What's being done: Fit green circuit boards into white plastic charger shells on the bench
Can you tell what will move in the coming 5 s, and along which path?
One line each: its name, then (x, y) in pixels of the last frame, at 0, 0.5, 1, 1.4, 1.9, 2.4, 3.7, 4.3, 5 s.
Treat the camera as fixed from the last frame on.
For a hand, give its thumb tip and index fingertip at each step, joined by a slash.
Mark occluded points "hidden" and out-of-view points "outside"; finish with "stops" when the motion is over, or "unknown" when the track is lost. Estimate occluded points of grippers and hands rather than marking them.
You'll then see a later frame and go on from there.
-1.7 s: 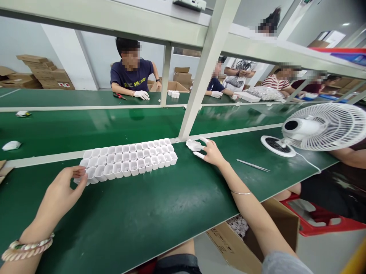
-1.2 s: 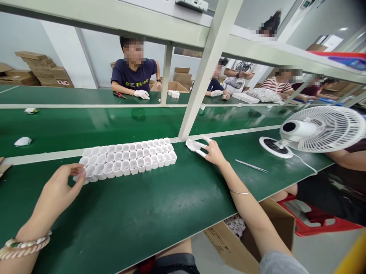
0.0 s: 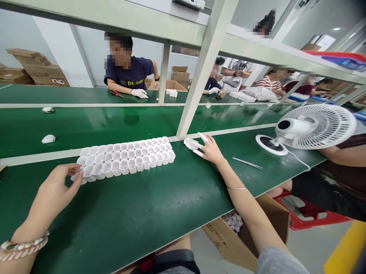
white plastic charger shell: (76, 177) (76, 177) (76, 177) (76, 177) (76, 177) (76, 177) (67, 175) stops
green circuit board with white cover: (49, 139) (49, 139) (49, 139) (49, 139) (49, 139) (49, 139) (101, 133) (59, 170) (74, 168)
left hand: (84, 174)/(80, 168) (84, 174)/(80, 167) (85, 174)/(81, 168) (84, 174)/(79, 168) (83, 172)/(78, 169) (78, 171)/(74, 167) (69, 179)/(70, 175) (74, 180)/(61, 164) (79, 180)/(68, 166)
right hand: (195, 150)/(195, 146) (193, 152)/(193, 147) (194, 151)/(195, 149) (193, 151)/(194, 149) (194, 150)/(196, 150) (194, 150)/(193, 148) (113, 137)/(115, 133) (91, 172)/(75, 159) (93, 172)/(71, 157)

